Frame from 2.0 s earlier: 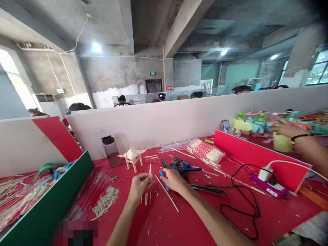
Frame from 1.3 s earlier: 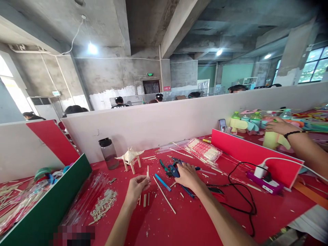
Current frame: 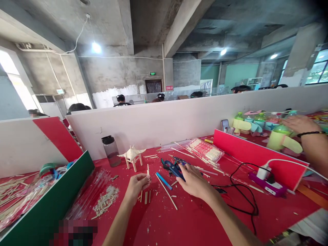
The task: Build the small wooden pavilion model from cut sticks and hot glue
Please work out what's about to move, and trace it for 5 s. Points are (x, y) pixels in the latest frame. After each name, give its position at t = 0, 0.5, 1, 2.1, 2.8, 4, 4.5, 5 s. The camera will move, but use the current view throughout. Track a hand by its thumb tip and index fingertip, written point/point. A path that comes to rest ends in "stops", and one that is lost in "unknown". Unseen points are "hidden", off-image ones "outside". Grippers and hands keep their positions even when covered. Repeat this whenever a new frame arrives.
blue-handled cutting pliers: (176, 170) (161, 165) (157, 174) stops
left hand: (151, 176)/(150, 178) (145, 174)/(144, 175) (150, 178)/(149, 181) stops
right hand: (179, 177)/(180, 166) (161, 167)/(164, 171) (159, 175)/(159, 178) (159, 176)/(165, 181) stops

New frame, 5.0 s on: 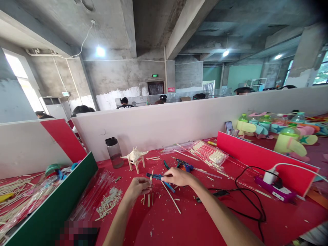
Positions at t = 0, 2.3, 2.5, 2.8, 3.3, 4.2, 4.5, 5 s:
blue-handled cutting pliers: (159, 176) hidden (164, 171) (163, 170) (161, 173) (161, 178) stops
wooden stick piece: (152, 178) hidden (151, 158) (146, 176) (154, 176) (153, 178) stops

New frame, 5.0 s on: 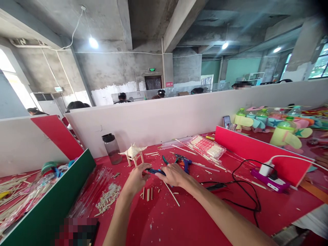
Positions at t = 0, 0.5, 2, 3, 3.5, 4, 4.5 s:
blue-handled cutting pliers: (159, 172) (177, 166) (186, 165) stops
wooden stick piece: (150, 172) hidden (155, 169) (157, 175) stops
left hand: (148, 174)/(153, 166) (152, 176)/(153, 169) (157, 168)/(155, 168) (161, 173)/(154, 169) stops
right hand: (157, 173)/(165, 174) (178, 170)/(183, 163) (155, 175)/(152, 164) (157, 183)/(153, 170) (157, 183)/(156, 171) (156, 182)/(155, 171) (157, 177)/(158, 169)

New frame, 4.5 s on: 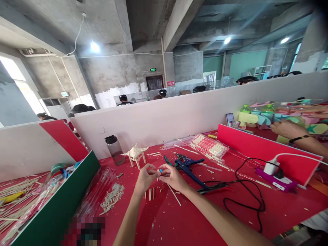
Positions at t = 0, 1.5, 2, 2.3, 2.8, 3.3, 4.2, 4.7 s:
short wooden stick: (154, 193) (154, 192) (158, 177) (158, 176) (159, 175) stops
left hand: (162, 173)/(155, 169) (153, 197)/(158, 188) (157, 183)/(162, 170) (158, 182)/(163, 169) (160, 182)/(165, 167) stops

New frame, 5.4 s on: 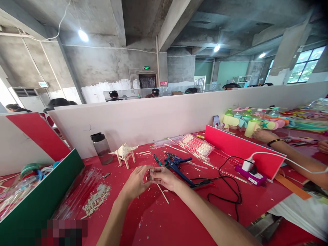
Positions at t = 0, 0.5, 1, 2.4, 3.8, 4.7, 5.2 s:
short wooden stick: hidden hidden hidden hidden (138, 192) (145, 179) (150, 178)
left hand: (152, 180)/(153, 170) (152, 180)/(154, 168) (150, 181)/(153, 169) (152, 182)/(154, 169) (136, 199)/(140, 188) (145, 184)/(147, 176) (148, 184)/(152, 176)

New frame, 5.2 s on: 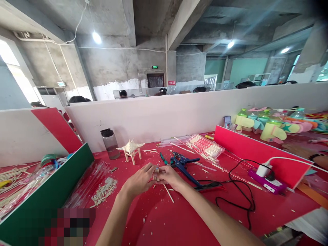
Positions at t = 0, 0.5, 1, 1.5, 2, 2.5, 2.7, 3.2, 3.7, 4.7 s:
wooden stick piece: (158, 175) (158, 173) (155, 177) (154, 178) (149, 177) (140, 188) (142, 189) (144, 191) stops
short wooden stick: (156, 175) (156, 173) (153, 177) (152, 178) (148, 177) (139, 188) (141, 189) (143, 191) (141, 192) (141, 192)
short wooden stick: (155, 175) (155, 173) (152, 178) (151, 179) (147, 177) (138, 189) (140, 190) (142, 191) (138, 191) (138, 191)
left hand: (153, 181)/(158, 173) (155, 182)/(159, 164) (152, 185)/(154, 167) (152, 184)/(153, 169) (147, 182)/(148, 170) (141, 194)/(142, 183) (142, 196)/(144, 185) (147, 199)/(148, 186) (131, 185)/(134, 176) (139, 181)/(140, 183)
right hand: (153, 176)/(154, 175) (156, 172)/(155, 171) (153, 176)/(151, 176) (152, 176)/(152, 173) (151, 174)/(150, 170) (156, 196)/(159, 187) (156, 197)/(158, 189) (146, 199)/(148, 189) (155, 186)/(154, 189) (154, 179)/(149, 181)

